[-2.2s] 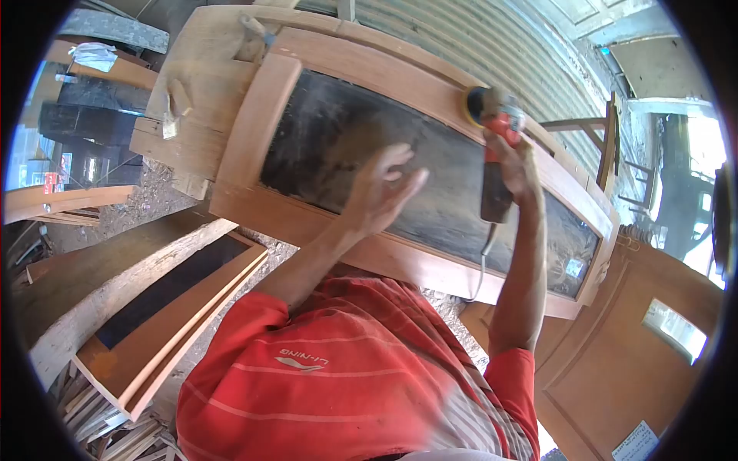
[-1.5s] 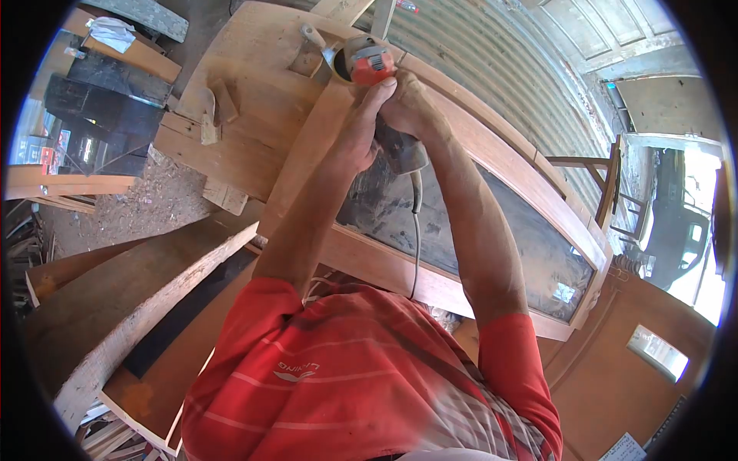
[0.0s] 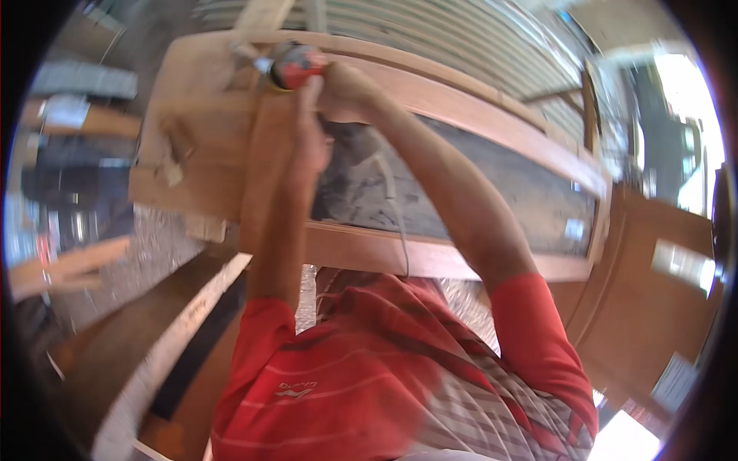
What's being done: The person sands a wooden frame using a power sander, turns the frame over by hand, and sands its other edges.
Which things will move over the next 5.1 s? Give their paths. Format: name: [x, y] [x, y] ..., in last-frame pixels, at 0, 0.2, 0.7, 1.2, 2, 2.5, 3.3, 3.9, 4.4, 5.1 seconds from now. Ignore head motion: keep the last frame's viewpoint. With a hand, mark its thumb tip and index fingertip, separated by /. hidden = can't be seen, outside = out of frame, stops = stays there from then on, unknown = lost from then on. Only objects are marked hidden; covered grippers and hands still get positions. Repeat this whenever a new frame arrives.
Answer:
red and black power sander: [319, 98] [358, 114] [525, 180] [581, 207] [451, 142] [440, 125] [600, 204] [612, 207] [595, 197] [502, 151]
left hand: [308, 81]/[324, 69] [348, 94]/[367, 90] [537, 171]/[535, 167] [599, 207]/[592, 204] [459, 126]/[464, 124] [441, 102]/[448, 111] [435, 85]/[410, 64] [434, 82]/[414, 69] [452, 84]/[435, 62] [399, 99]/[372, 71]
right hand: [311, 96]/[318, 94] [343, 109]/[354, 111] [518, 164]/[515, 169] [581, 198]/[573, 201] [443, 132]/[447, 135] [430, 112]/[431, 116] [602, 194]/[597, 197] [616, 194]/[610, 199] [597, 183]/[592, 185] [494, 139]/[491, 148]

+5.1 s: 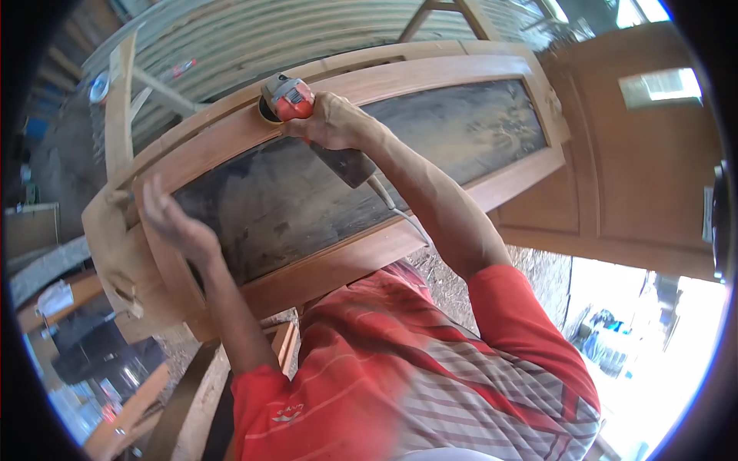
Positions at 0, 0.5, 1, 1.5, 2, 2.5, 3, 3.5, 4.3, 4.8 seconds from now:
red and black power sander: [317, 129] [502, 107] [549, 152] [562, 199] [582, 232] [598, 171] [567, 97] [547, 73] [548, 75] [553, 78]
wooden frame with dark glass panel: [357, 167] [357, 167] [357, 167] [357, 167] [357, 167] [382, 130] [410, 133] [440, 137] stops
left hand: [166, 194]/[152, 179] [235, 238]/[221, 227] [544, 205]/[529, 190] [558, 249]/[548, 230] [569, 283]/[557, 267] [477, 207]/[486, 178] [479, 203]/[488, 177] stops
right hand: [290, 131]/[311, 133] [502, 86]/[491, 99] [573, 149]/[547, 139] [578, 197]/[558, 190] [587, 250]/[565, 228] [597, 176]/[590, 173] [565, 107]/[570, 97] [546, 85]/[552, 70] [552, 92]/[558, 78] [555, 97]/[563, 83]

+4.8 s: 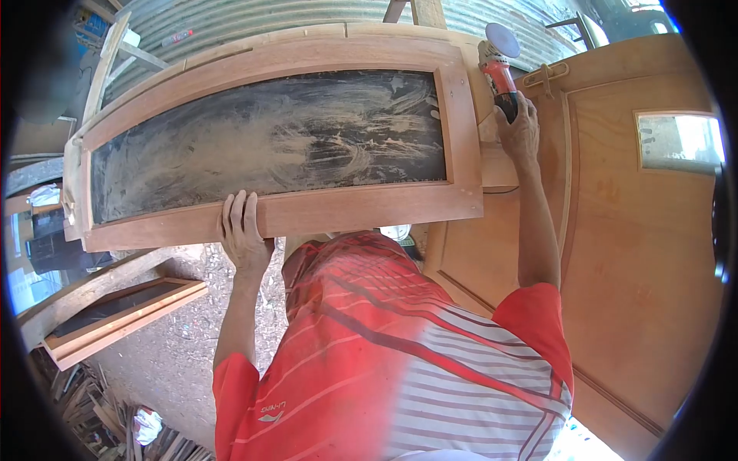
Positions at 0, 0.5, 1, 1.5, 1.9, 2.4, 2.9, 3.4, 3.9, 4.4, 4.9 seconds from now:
red and black power sander: [499, 78] [500, 75] [500, 73] [499, 74] [501, 91] [446, 136] [420, 155] [409, 165] [442, 146] [509, 83] [503, 89]
right hand: [498, 108]/[521, 91] [494, 102]/[513, 85] [496, 91]/[517, 85] [487, 92]/[512, 77] [491, 95]/[496, 86] [436, 162]/[445, 120] [419, 187]/[426, 137] [410, 199]/[416, 151] [435, 173]/[447, 132] [502, 101]/[523, 82] [497, 102]/[517, 85]

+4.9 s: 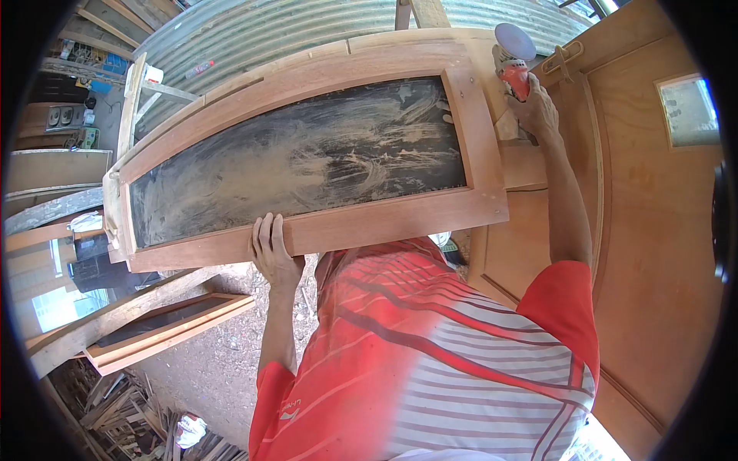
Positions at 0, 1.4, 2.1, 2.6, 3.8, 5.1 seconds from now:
red and black power sander: [517, 81] [529, 94] stops
wooden frame with dark glass panel: [297, 156] [230, 175] [218, 194] [257, 230] [216, 268] [213, 119]
left hand: [295, 240]/[278, 215] [193, 259]/[177, 241] [200, 288]/[189, 280] [208, 324]/[196, 312] [139, 344]/[120, 320] [69, 151]/[74, 140]
right hand: [511, 95]/[530, 73] [306, 247]/[286, 213] [330, 279]/[304, 256] [329, 325]/[305, 309] [281, 366]/[245, 360] [255, 191]/[267, 174]

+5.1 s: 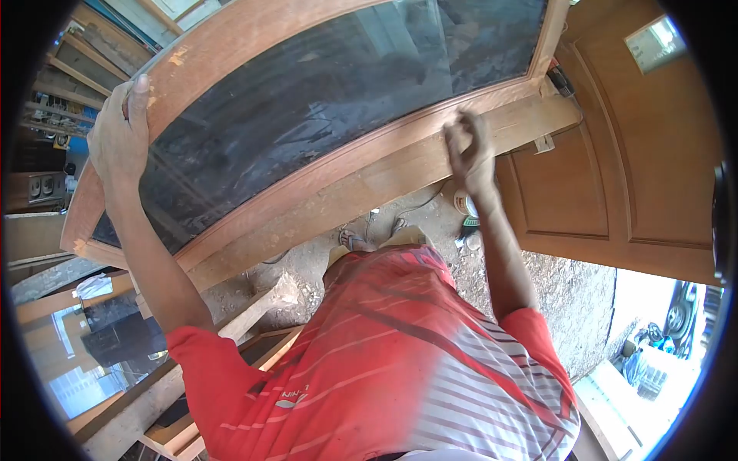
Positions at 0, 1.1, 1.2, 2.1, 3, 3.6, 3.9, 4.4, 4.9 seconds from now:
wooden frame with dark glass panel: [317, 92] [308, 109] [308, 115] [311, 128] [291, 183] [292, 175] [298, 176] [290, 195] [291, 200]
putty knife with wooden handle: [154, 202] [154, 202] [154, 202] [154, 202] [154, 202] [154, 202] [154, 202] [153, 200] [127, 244]
left hand: [143, 78]/[133, 85] [203, 94]/[198, 113] [205, 104]/[202, 120] [213, 145]/[209, 162] [238, 128]/[220, 142] [240, 122]/[225, 144] [225, 126]/[218, 134] [143, 212]/[140, 198] [132, 246]/[124, 247]
right hand: [446, 129]/[458, 112] [358, 188]/[377, 158] [363, 180]/[381, 149] [363, 154]/[374, 127] [388, 185]/[397, 167] [381, 225]/[381, 169] stops

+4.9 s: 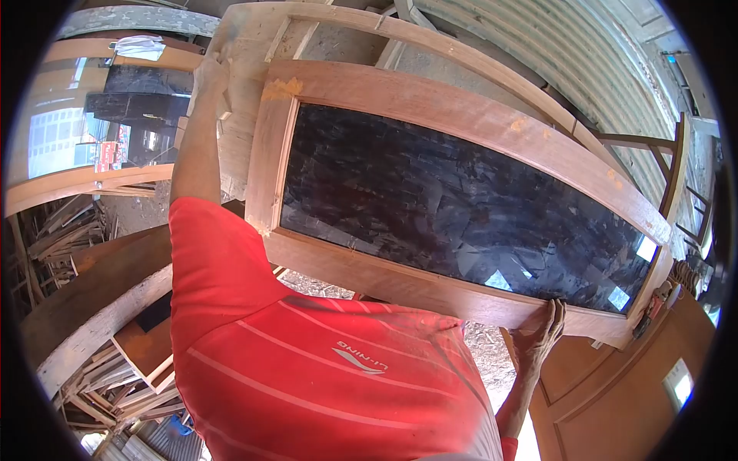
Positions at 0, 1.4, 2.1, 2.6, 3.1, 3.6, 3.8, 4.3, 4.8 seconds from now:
wooden frame with dark glass panel: [467, 207] [573, 267] [578, 269] [597, 291] [534, 240] [525, 208] [520, 219] [550, 245] [566, 269]
putty knife with wooden handle: [223, 53] hidden hidden hidden [233, 40] [233, 40] [233, 40] hidden hidden
left hand: [227, 57]/[214, 50] [570, 201]/[580, 157] [582, 192]/[599, 154] [520, 328]/[558, 315] [525, 322]/[555, 309] [523, 322]/[555, 303] [521, 329]/[551, 311] [407, 289]/[417, 276] [375, 264]/[381, 225]
right hand: [514, 322]/[555, 301] [513, 340]/[554, 319] [515, 329]/[558, 310] [561, 357]/[592, 349] [567, 340]/[592, 331] [569, 335]/[591, 329] [567, 337]/[591, 331] [568, 339]/[590, 334] [569, 343]/[591, 335]

